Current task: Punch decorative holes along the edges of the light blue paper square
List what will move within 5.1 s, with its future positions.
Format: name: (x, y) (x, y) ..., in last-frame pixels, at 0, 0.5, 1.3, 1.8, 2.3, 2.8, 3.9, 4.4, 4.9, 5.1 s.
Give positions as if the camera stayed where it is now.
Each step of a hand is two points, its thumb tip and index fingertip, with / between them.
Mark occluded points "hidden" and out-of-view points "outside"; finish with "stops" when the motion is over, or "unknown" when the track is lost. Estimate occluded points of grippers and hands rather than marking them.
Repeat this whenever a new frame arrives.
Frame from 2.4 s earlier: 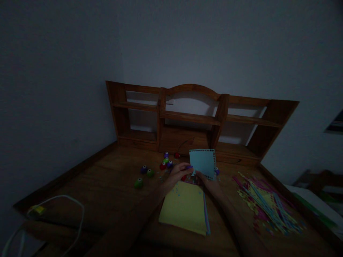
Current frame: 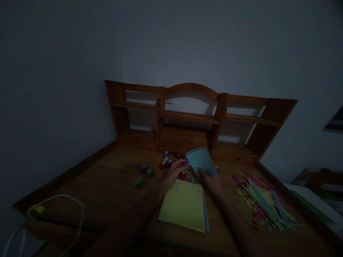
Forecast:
light blue paper square: (201, 161) (201, 161) (201, 161) (199, 160) (200, 161) (200, 161) (198, 163) (204, 161) (207, 160) (212, 160)
purple craft punch: (185, 163) (187, 165) (189, 167) (189, 166) (189, 166) (189, 167) (188, 168) (184, 162) (181, 160) (174, 158)
left hand: (189, 165)/(190, 162) (192, 168)/(191, 162) (194, 171)/(193, 166) (192, 168)/(192, 166) (192, 169)/(192, 166) (193, 169)/(193, 166) (193, 169)/(191, 168) (188, 163)/(187, 159) (182, 158)/(183, 158) (172, 154)/(176, 157)
right hand: (200, 169)/(201, 172) (200, 168)/(200, 171) (200, 169)/(199, 170) (198, 169)/(199, 175) (198, 170)/(199, 173) (198, 170)/(199, 174) (196, 171)/(198, 175) (201, 167)/(202, 166) (203, 167)/(204, 166) (207, 165)/(208, 163)

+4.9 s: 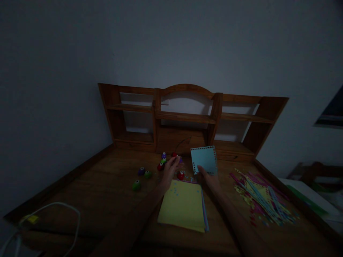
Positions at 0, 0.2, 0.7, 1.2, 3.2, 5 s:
light blue paper square: (204, 160) (209, 159) (208, 160) (207, 160) hidden (182, 156)
purple craft punch: (179, 161) (172, 159) (175, 160) (184, 169) hidden (182, 170)
left hand: (179, 158)/(180, 158) (169, 155)/(174, 158) (176, 156)/(178, 156) (189, 172)/(190, 168) (187, 164)/(188, 168) (177, 157)/(178, 167)

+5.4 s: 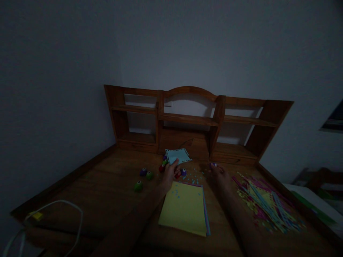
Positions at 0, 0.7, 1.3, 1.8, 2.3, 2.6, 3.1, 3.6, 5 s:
light blue paper square: (178, 156) (172, 150) (151, 144) (151, 146) (150, 149) (151, 147) (146, 149) (147, 148) (172, 150)
purple craft punch: (214, 166) (204, 172) (203, 173) (203, 173) hidden hidden hidden hidden hidden
green craft punch: (165, 163) (165, 163) (165, 163) (165, 163) (165, 163) (165, 163) (165, 163) (165, 163) (194, 164)
left hand: (178, 159)/(177, 168) (172, 156)/(173, 159) (160, 152)/(166, 157) unknown
right hand: (213, 165)/(214, 164) (203, 174)/(204, 171) (207, 170)/(207, 168) (205, 171)/(204, 169) (204, 172)/(202, 171) (204, 172)/(202, 171) (204, 172)/(202, 171) (197, 172)/(195, 166) (196, 165)/(197, 163)

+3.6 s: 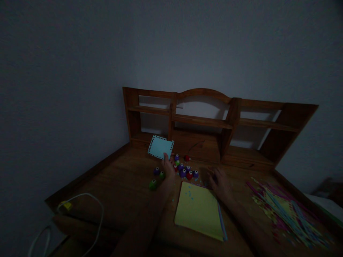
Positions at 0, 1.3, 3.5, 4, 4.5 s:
light blue paper square: (161, 148) (186, 151) (185, 153) (192, 155) (196, 156)
green craft punch: (177, 163) (207, 167) (212, 169) (209, 168) (206, 167)
left hand: (165, 151)/(173, 155) (195, 161)/(195, 165) (194, 161)/(194, 168) (198, 164)/(199, 173) (199, 167)/(199, 171)
right hand: (210, 175)/(208, 169) (210, 168)/(210, 166) (213, 165)/(209, 170) unknown

